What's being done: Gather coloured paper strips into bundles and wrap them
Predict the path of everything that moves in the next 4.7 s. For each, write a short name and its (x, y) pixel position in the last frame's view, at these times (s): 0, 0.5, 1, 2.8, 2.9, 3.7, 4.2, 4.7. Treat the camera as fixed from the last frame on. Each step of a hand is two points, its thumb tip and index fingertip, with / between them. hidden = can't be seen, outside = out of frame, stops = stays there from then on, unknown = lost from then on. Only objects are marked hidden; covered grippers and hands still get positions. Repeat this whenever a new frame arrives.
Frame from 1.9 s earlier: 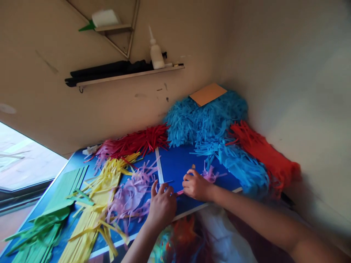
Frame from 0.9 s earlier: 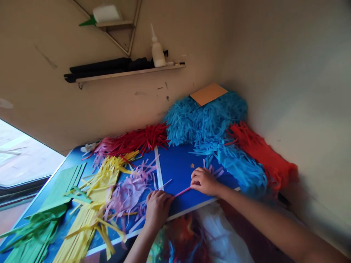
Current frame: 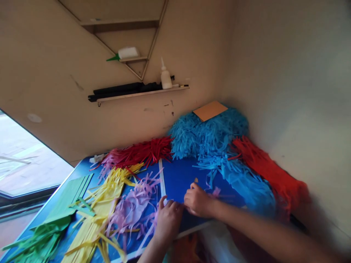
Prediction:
pink fringed paper tassel: (184, 207) (185, 239) (167, 252) (150, 245) (152, 252) (176, 250) (176, 240) (174, 252)
left hand: (179, 209)/(184, 212) (177, 232)/(183, 227) (160, 232)/(163, 233) (142, 224)/(145, 227) (144, 225)/(148, 227) (175, 232)/(173, 228) (174, 233)/(175, 229) (172, 237)/(174, 240)
right hand: (187, 207)/(188, 208) (184, 239)/(185, 234) (166, 235)/(171, 232) (162, 166)/(162, 166) (164, 178)/(162, 179) (182, 221)/(180, 221) (178, 224)/(179, 217) (176, 231)/(175, 227)

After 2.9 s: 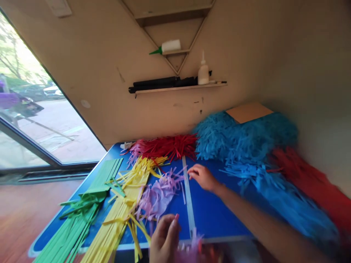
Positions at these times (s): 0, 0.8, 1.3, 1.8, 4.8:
pink fringed paper tassel: (185, 247) (220, 257) (215, 245) (217, 258) hidden
white string: hidden hidden hidden (217, 254) outside
left hand: (178, 218)/(178, 220) (212, 234)/(206, 229) (210, 235)/(208, 230) (210, 239)/(210, 242) unknown
right hand: (190, 174)/(187, 175) (222, 226)/(215, 224) (214, 227)/(211, 218) (213, 234)/(209, 229) outside

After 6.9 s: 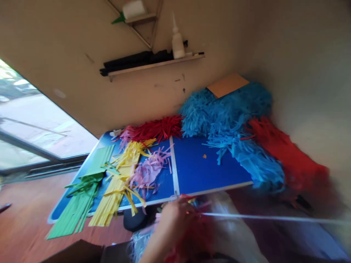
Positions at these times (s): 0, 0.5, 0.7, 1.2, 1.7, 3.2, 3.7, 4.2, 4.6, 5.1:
pink fringed paper tassel: (189, 219) (185, 208) stops
yellow fringed paper sheet: hidden hidden hidden (127, 166) hidden (128, 157) (190, 166) (194, 168) (189, 170) (188, 170)
left hand: (196, 213)/(199, 219) (124, 177)/(127, 175) (120, 186)/(122, 194) (129, 171)/(133, 171) unknown

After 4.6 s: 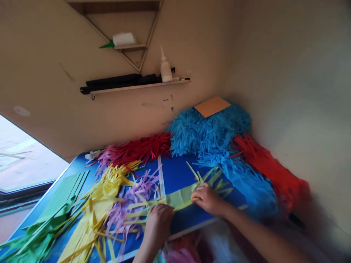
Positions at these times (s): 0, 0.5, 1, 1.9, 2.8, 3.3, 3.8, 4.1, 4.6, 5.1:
yellow fringed paper sheet: (181, 199) (180, 198) (181, 197) (180, 192) (180, 192) (180, 190) (180, 194) stops
left hand: (172, 210)/(176, 211) (168, 197)/(168, 205) unknown
right hand: (193, 199)/(193, 202) (188, 189)/(191, 192) (188, 188)/(192, 190) (190, 190)/(190, 192) (191, 183)/(190, 180) (184, 190)/(184, 189) (191, 188)/(192, 188) (191, 186)/(192, 187) (182, 191)/(184, 193) (189, 189)/(188, 192)

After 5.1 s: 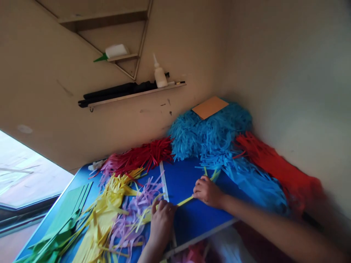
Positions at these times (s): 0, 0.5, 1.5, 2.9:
yellow fringed paper sheet: (185, 201) (187, 202) (184, 203) (193, 259)
left hand: (174, 210)/(180, 208) (175, 207)/(176, 211) (175, 204)/(176, 204) (183, 249)/(183, 240)
right hand: (193, 196)/(193, 199) (197, 193)/(198, 194) (194, 195)/(194, 195) (186, 239)/(186, 236)

